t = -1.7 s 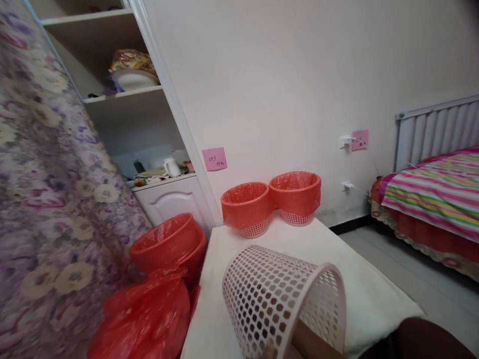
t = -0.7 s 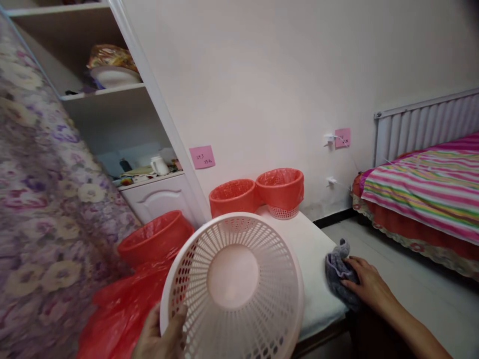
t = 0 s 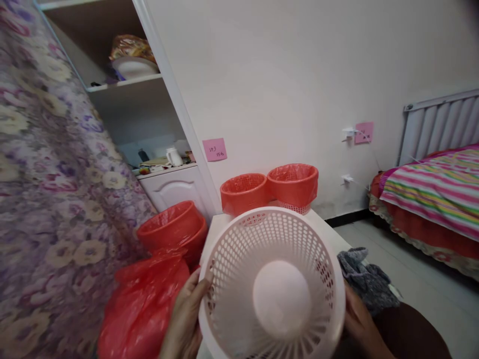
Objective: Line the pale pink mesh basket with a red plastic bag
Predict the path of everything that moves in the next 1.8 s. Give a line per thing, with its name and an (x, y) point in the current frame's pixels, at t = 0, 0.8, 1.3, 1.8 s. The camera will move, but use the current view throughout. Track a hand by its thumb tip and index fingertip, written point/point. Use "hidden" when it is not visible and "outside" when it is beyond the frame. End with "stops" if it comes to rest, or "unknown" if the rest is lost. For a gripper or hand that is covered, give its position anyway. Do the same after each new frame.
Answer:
pale pink mesh basket: (272, 284) (283, 267) (289, 265) (289, 265)
left hand: (217, 275)/(213, 263) (251, 309)/(246, 290) outside outside
right hand: (329, 294)/(322, 267) (321, 298)/(318, 278) (329, 344)/(325, 343) outside

